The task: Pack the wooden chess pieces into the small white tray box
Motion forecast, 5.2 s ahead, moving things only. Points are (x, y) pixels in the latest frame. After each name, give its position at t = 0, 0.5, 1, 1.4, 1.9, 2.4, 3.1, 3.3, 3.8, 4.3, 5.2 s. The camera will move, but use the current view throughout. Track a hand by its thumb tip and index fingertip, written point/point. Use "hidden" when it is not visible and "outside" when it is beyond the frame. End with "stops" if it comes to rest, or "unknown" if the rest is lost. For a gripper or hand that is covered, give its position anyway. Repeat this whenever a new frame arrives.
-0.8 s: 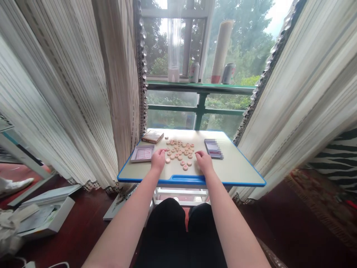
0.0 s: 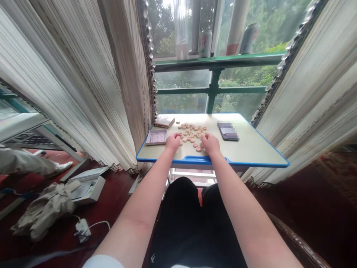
left hand: (178, 137)/(181, 137) (179, 134)/(181, 135) (182, 136)/(183, 138) (181, 144)/(185, 138) (185, 142)/(186, 141) (185, 144)/(188, 141) (182, 143)/(186, 141) (184, 143)/(186, 141) (186, 143)/(187, 141) (187, 143)/(188, 141) (186, 141)/(188, 138)
right hand: (202, 136)/(201, 140) (206, 137)/(206, 141) (208, 145)/(207, 145) (209, 143)/(206, 145) (203, 144)/(201, 144) (201, 144)/(201, 142) (201, 141)/(200, 145) (202, 141)/(200, 145) (200, 143)/(200, 144) (200, 143)/(200, 144) (195, 136)/(194, 139)

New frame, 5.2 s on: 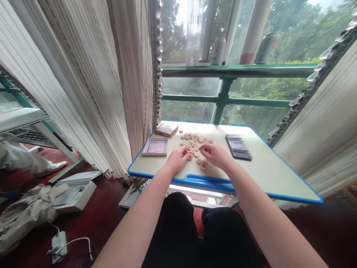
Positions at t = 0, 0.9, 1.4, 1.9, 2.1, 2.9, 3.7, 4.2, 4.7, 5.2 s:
round wooden chess piece with red character: (190, 157) (192, 165) stops
left hand: (189, 154)/(192, 151) (185, 153)/(191, 153) (187, 155)/(189, 154) (186, 155)/(189, 154) (186, 154)/(190, 153) (187, 152)/(189, 155) (191, 155)/(188, 153) (181, 153)/(185, 148) (196, 147)/(197, 149) (196, 149)/(193, 150)
right hand: (201, 151)/(199, 153) (199, 151)/(198, 152) (197, 153)/(198, 153) (203, 154)/(197, 156) (205, 153)/(197, 154) (204, 154)/(197, 156) (204, 154)/(198, 156) (206, 143)/(200, 143) (203, 149)/(200, 151) (202, 147)/(198, 147)

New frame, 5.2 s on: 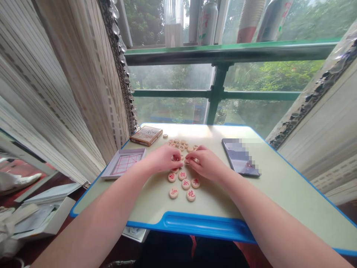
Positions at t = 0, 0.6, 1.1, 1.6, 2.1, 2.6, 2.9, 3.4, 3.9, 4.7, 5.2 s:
left hand: (182, 164)/(177, 164) (181, 159)/(182, 162) (178, 158)/(179, 163) (176, 152)/(179, 154) (177, 153)/(181, 156) (176, 154)/(182, 155) (176, 154)/(181, 156) (176, 154)/(180, 156) (177, 152)/(181, 152) (179, 154)/(179, 155) (179, 152)/(183, 152)
right hand: (190, 160)/(185, 160) (194, 154)/(193, 154) (192, 157)/(195, 158) (193, 153)/(196, 164) (207, 157)/(205, 159) (205, 165)/(197, 162) (200, 157)/(198, 161) (203, 155)/(200, 153) (201, 154)/(204, 162) (202, 155)/(200, 157) (194, 153)/(190, 150)

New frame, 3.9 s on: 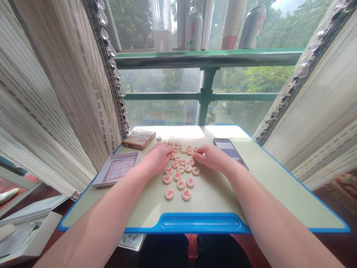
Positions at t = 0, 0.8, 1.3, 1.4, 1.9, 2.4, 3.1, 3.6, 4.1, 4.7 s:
left hand: (171, 152)/(175, 152) (174, 155)/(174, 155) (174, 152)/(177, 152) (173, 152)/(176, 152) (164, 156)/(166, 156) (159, 151)/(168, 147) (160, 149)/(166, 146) (163, 149)/(166, 148) (167, 152)/(165, 151) (160, 154)/(166, 153)
right hand: (195, 153)/(198, 160) (196, 154)/(194, 156) (188, 152)/(184, 150) (185, 154)/(181, 155) (186, 154)/(183, 155) (189, 155)/(185, 156) (193, 157)/(183, 157) (196, 158)/(189, 159) stops

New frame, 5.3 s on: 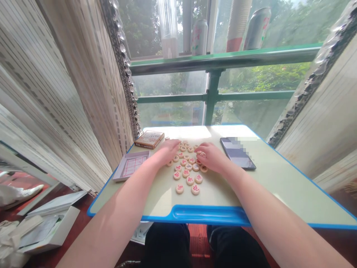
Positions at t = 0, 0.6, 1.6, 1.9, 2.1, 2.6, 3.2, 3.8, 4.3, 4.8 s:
left hand: (178, 146)/(181, 142) (186, 146)/(187, 148) (186, 147)/(188, 147) (187, 146)/(188, 148) (187, 146)/(189, 148) (184, 147)/(185, 149) (183, 143)/(182, 151) (186, 145)/(187, 151) (187, 145)/(189, 149) (184, 141)/(184, 149)
right hand: (199, 154)/(194, 153) (201, 147)/(197, 143) (197, 145)/(193, 147) (192, 145)/(188, 145) (190, 146)/(187, 147) (189, 147)/(186, 150) (188, 144)/(188, 153) (197, 134)/(193, 144) (206, 127)/(195, 139) (206, 126)/(198, 140)

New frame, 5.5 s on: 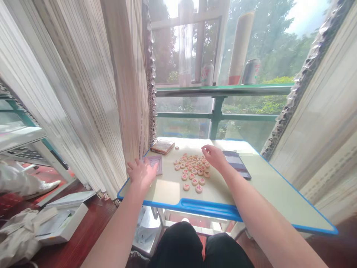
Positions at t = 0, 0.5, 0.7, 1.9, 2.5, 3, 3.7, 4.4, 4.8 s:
small white tray box: (152, 165) (160, 176) (161, 176) (167, 171) (166, 171) (167, 175) (168, 179) stops
left hand: (157, 163)/(146, 160) (162, 181)/(156, 174) (163, 180)/(155, 171) (163, 182)/(156, 166) (164, 153)/(167, 152) (163, 161)/(166, 163) (164, 155)/(167, 159) (165, 160)/(163, 164) (165, 160)/(163, 164)
right hand: (204, 149)/(200, 149) (207, 164)/(203, 164) (205, 166)/(203, 168) (204, 167)/(204, 168) (205, 164)/(205, 161) (199, 158)/(199, 158) (170, 171)/(169, 171) (167, 173)/(168, 174) (166, 171)/(166, 173)

